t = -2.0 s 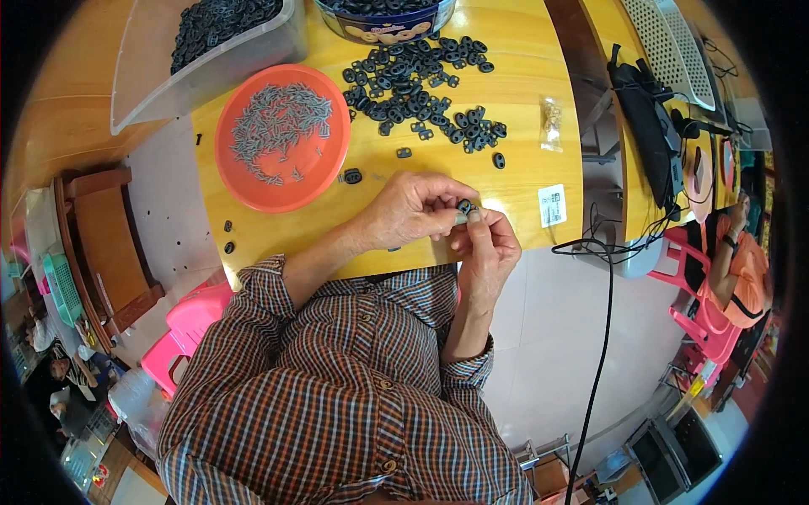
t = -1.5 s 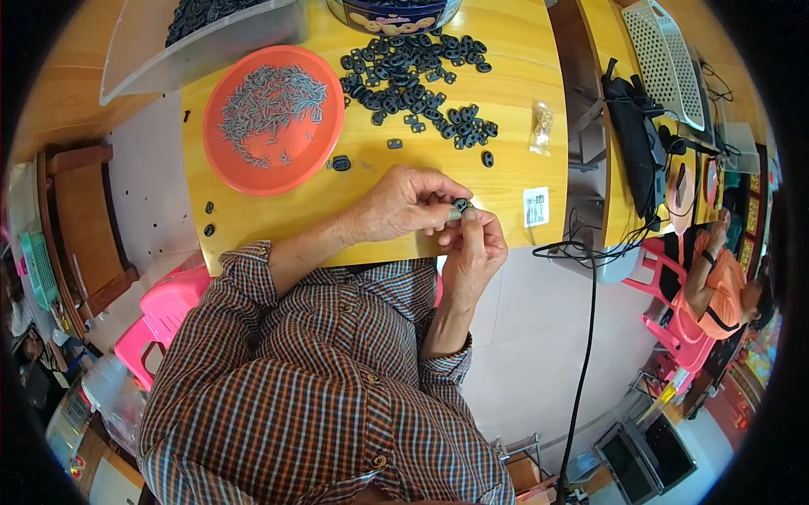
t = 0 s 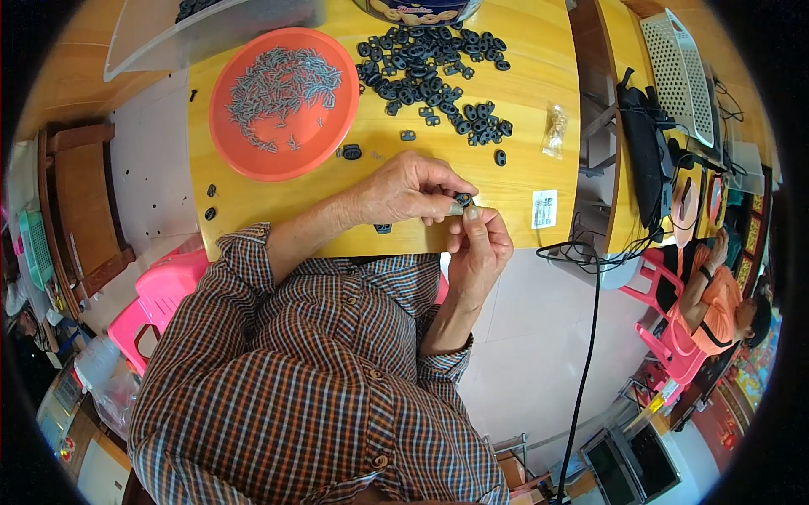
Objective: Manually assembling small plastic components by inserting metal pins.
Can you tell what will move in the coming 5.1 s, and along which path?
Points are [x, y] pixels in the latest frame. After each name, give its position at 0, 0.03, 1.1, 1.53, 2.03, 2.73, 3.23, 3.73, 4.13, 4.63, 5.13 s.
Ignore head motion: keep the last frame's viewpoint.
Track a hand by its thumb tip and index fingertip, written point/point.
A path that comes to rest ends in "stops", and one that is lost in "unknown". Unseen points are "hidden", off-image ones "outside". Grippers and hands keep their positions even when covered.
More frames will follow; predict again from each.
black plastic cord lock: [463, 199] [463, 199] [460, 200] [459, 205] [455, 218] [449, 206] [420, 195] [435, 193] stops
small black plastic insert: [407, 135] [407, 135] [407, 135] [407, 135] [407, 135] [407, 135] [407, 135] [407, 135] [405, 137] [439, 161] [436, 189]
left hand: [450, 206]/[472, 193] [450, 205]/[472, 193] [452, 207]/[469, 195] [447, 213]/[466, 202] [443, 223]/[464, 212] [439, 215]/[453, 205] [413, 197]/[423, 188] [411, 206]/[417, 192] [387, 229]/[389, 220] [402, 189]/[405, 181] [424, 189]/[427, 187]
right hand: [476, 208]/[469, 220] [477, 209]/[469, 220] [475, 210]/[467, 216] [469, 214]/[464, 221] [461, 224]/[460, 227] [467, 218]/[461, 215] [456, 215]/[456, 214] [446, 186]/[451, 184] [417, 143]/[421, 135] [445, 166]/[438, 159] [441, 197]/[438, 186]

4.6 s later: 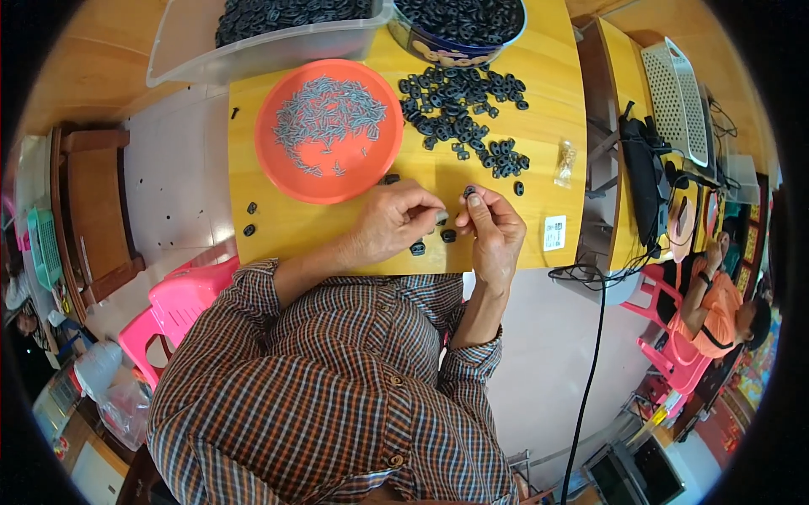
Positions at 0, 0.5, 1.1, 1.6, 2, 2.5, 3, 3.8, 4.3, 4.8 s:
small black plastic insert: [469, 192] [466, 216] [466, 216] [471, 216] [486, 212] stops
left hand: [436, 216]/[439, 208] [456, 216]/[457, 214] [454, 215]/[455, 211] [453, 213]/[457, 208] [366, 162]/[366, 156] [373, 182]/[376, 174] [410, 198]/[411, 186] [450, 190]/[455, 185] [466, 199]/[468, 193] [469, 201]/[474, 194]
right hand: [474, 196]/[467, 189] [470, 223]/[467, 213] [470, 221]/[464, 225] [477, 216]/[469, 223] [491, 216]/[486, 223] [489, 214]/[483, 221] [487, 215]/[480, 222] [484, 214]/[478, 217] [488, 215]/[483, 213] [481, 216]/[478, 211]

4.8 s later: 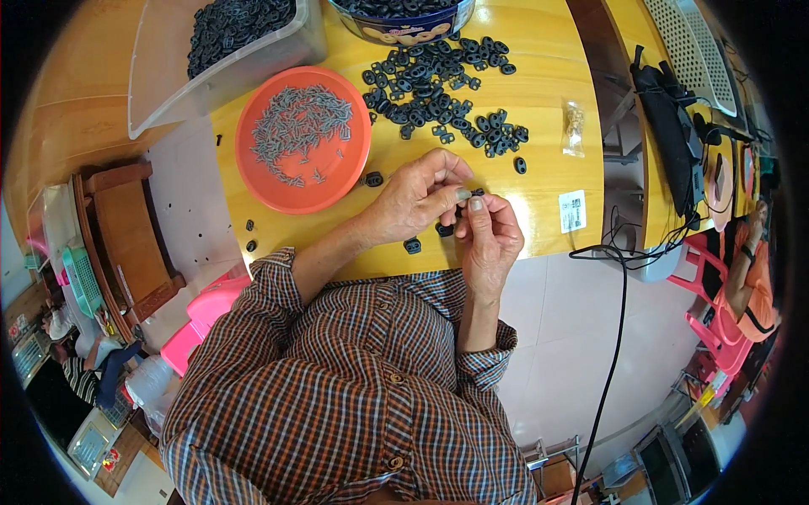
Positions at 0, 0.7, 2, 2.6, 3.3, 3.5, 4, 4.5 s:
small black plastic insert: [477, 193] [484, 196] [494, 190] [478, 195] stops
left hand: [460, 188]/[466, 179] [468, 194]/[473, 186] [470, 208]/[478, 197] [461, 184]/[468, 186] unknown
right hand: [477, 203]/[473, 198] [483, 203]/[484, 196] [496, 200]/[493, 202] [484, 204]/[478, 205] unknown

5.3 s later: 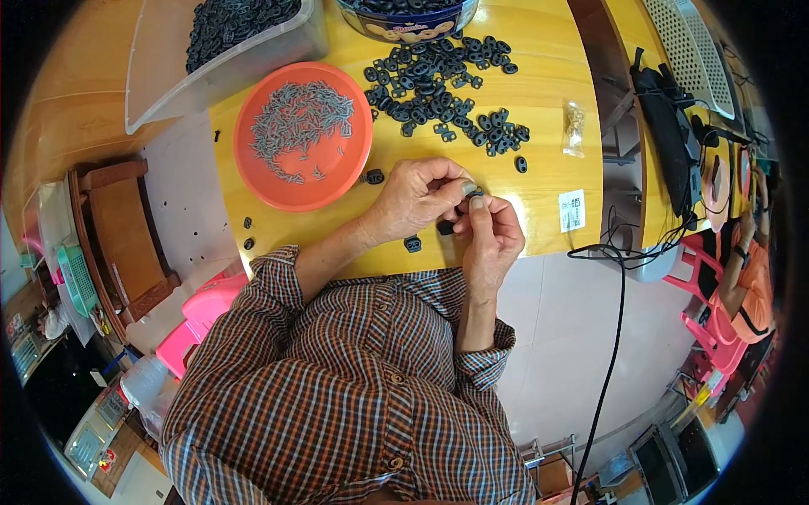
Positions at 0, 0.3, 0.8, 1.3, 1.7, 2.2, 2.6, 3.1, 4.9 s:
small black plastic insert: [475, 193] [477, 192] [473, 195] [478, 193] [477, 196] [520, 204] [521, 204] [509, 201] [489, 196]
black oval plastic shell: [521, 164] [521, 164] [521, 164] [521, 164] [521, 164] [521, 162] [505, 167] [483, 174] [485, 190]
right hand: [478, 201]/[474, 201] [483, 200]/[475, 202] [479, 199]/[472, 206] [488, 201]/[479, 207] [485, 202]/[479, 209] [524, 210]/[516, 214] [525, 211]/[518, 213] [516, 209]/[507, 213] [495, 207]/[491, 212]

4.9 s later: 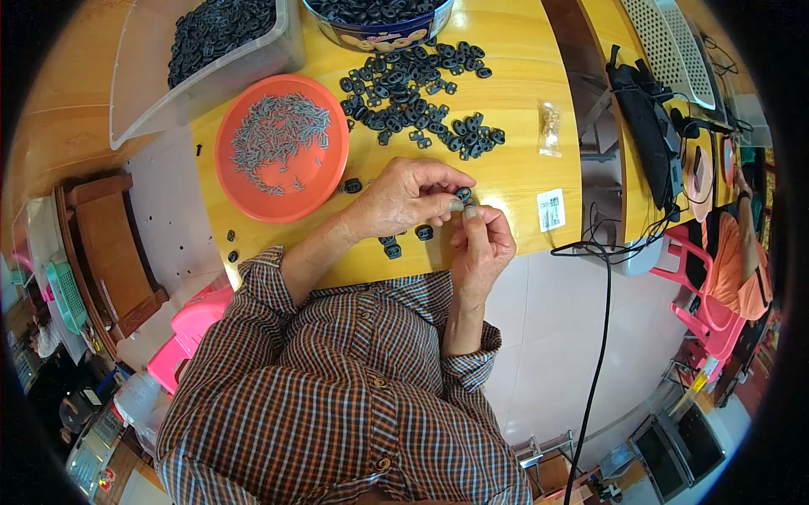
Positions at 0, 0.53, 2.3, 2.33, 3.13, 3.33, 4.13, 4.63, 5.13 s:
small black plastic insert: [466, 199] [467, 201] [454, 210] [454, 211] [457, 203] [457, 202] [457, 203] [458, 206] [451, 202]
black oval plastic shell: [463, 194] [464, 197] [454, 210] [454, 211] [457, 201] [457, 201] [457, 202] [458, 206] [451, 202]
left hand: [453, 202]/[470, 184] [453, 204]/[471, 189] [441, 212]/[460, 203] [441, 213]/[460, 204] [447, 208]/[466, 193] [447, 208]/[467, 195] [446, 207]/[459, 196] [448, 210]/[460, 200] [443, 205]/[453, 193]
right hand: [474, 210]/[470, 216] [474, 210]/[468, 217] [458, 217]/[457, 217] [457, 218]/[457, 218] [467, 213]/[461, 216] [468, 213]/[461, 215] [465, 212]/[470, 200] [462, 211]/[466, 205] [474, 207]/[474, 196]

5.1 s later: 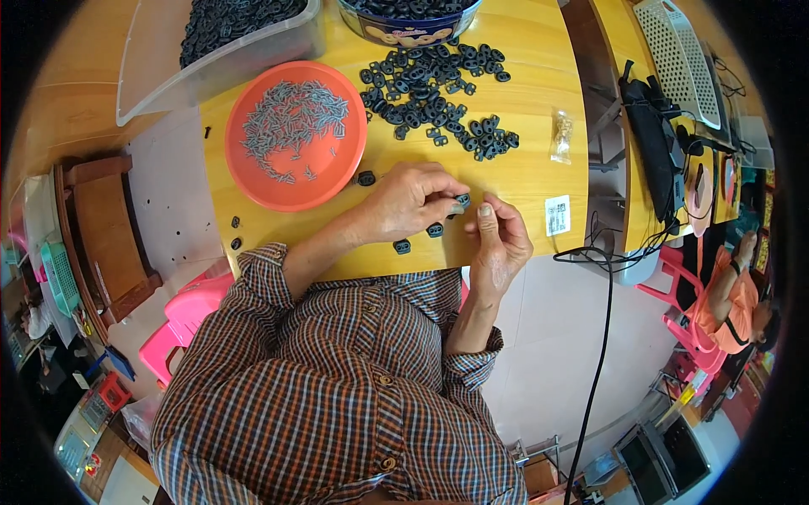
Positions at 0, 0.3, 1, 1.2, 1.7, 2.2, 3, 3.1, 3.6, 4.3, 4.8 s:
small black plastic insert: [463, 201] [446, 203] [397, 188] [397, 188] [397, 188] [396, 189] [450, 192] [451, 193] [459, 202] hidden hidden
black oval plastic shell: [463, 201] [446, 203] [397, 188] [397, 188] [397, 188] [396, 189] [450, 192] [451, 193] [459, 202] hidden hidden
black plastic cord lock: [365, 178] [365, 178] [365, 178] [365, 178] [365, 178] [367, 179] [385, 185] [389, 187] hidden hidden hidden
left hand: [454, 204]/[464, 192] [441, 210]/[448, 196] [390, 247]/[386, 201] [389, 247]/[385, 194] [395, 243]/[392, 212] [370, 207]/[367, 183] [378, 194]/[378, 182] [383, 194]/[383, 181] [407, 225]/[413, 209] [350, 212]/[346, 193] [313, 208]/[309, 193]
right hand: [484, 207]/[485, 196] [482, 211]/[482, 198] [467, 222]/[456, 192] [461, 224]/[447, 194] [448, 207]/[443, 191] [411, 199]/[415, 181] [472, 189]/[458, 197] [474, 190]/[459, 198] [465, 208]/[469, 202] [404, 195]/[402, 184] [373, 192]/[363, 172]

